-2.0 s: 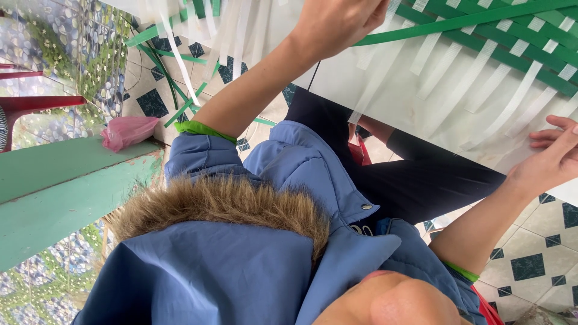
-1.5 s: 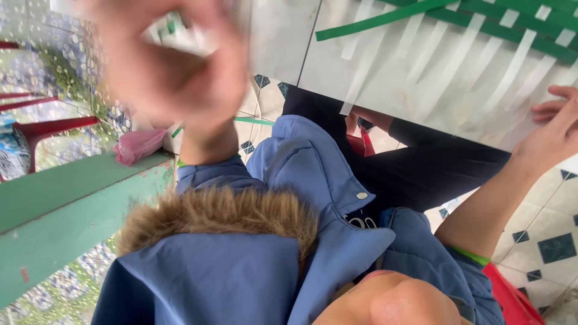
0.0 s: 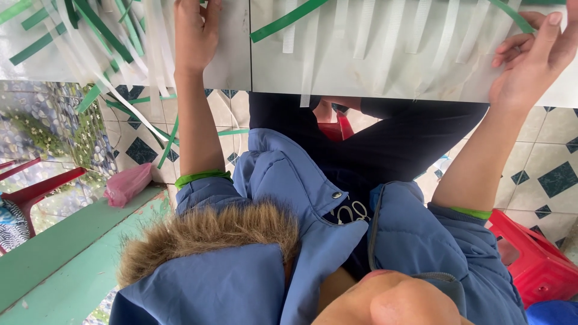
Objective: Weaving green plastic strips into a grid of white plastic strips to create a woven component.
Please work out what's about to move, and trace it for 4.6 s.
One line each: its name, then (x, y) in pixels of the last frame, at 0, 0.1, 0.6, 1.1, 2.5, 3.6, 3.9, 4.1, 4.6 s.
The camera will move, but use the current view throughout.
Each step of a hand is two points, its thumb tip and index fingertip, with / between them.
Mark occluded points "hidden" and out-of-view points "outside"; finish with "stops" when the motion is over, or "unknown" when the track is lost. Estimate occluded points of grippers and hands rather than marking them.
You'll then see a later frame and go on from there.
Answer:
long green plastic strip: (303, 11) (302, 10) outside (310, 5) (365, 148) (389, 118) (395, 104) (386, 105) (362, 94)
left hand: outside outside outside (276, 24)/(268, 20) unknown
right hand: (557, 15)/outside (552, 13)/outside (546, 38)/(553, 27) outside (452, 117)/(464, 101) (368, 95)/(370, 108) (373, 88)/(365, 99) (381, 95)/(365, 106) (380, 88)/(369, 95)

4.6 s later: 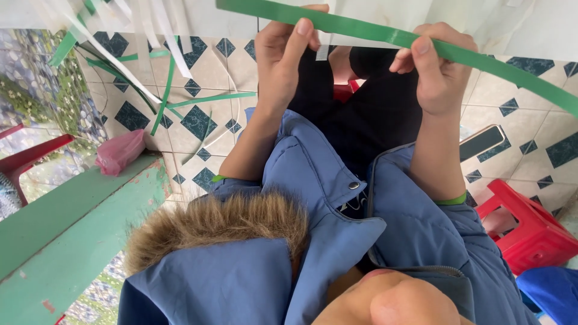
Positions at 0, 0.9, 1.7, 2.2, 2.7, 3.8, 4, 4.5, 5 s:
long green plastic strip: (411, 41) (423, 94) (440, 66) (414, 72) (395, 20) (411, 10) (352, 45) (296, 22) (353, 33)
left hand: (311, 22)/(325, 28) (364, 104)/(378, 100) (356, 56)/(370, 58) (355, 81)/(374, 78) (275, 15)/(297, 16) (302, 9)/(322, 10) (285, 13)/(306, 37) (345, 23)/(364, 26) (326, 27)/(348, 45)
right hand: (427, 36)/(408, 47) (424, 95)/(396, 103) (443, 71)/(423, 68) (439, 74)/(421, 78) (527, 52)/(497, 36) (525, 32)/(481, 24) (523, 24)/(471, 32) (448, 33)/(416, 32) (490, 79)/(453, 64)

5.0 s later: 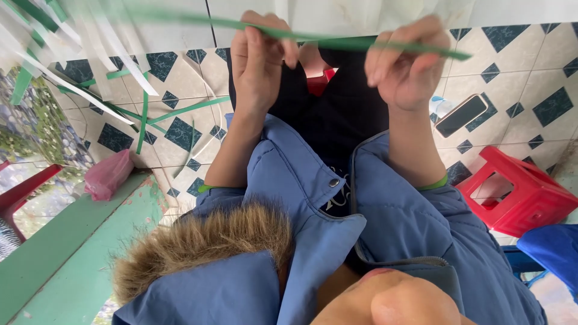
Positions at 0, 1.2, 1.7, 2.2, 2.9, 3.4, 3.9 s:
long green plastic strip: (289, 35) outside outside outside outside outside outside
left hand: (258, 34)/(287, 48) outside unknown
right hand: (434, 61)/(398, 50) outside outside outside outside outside outside

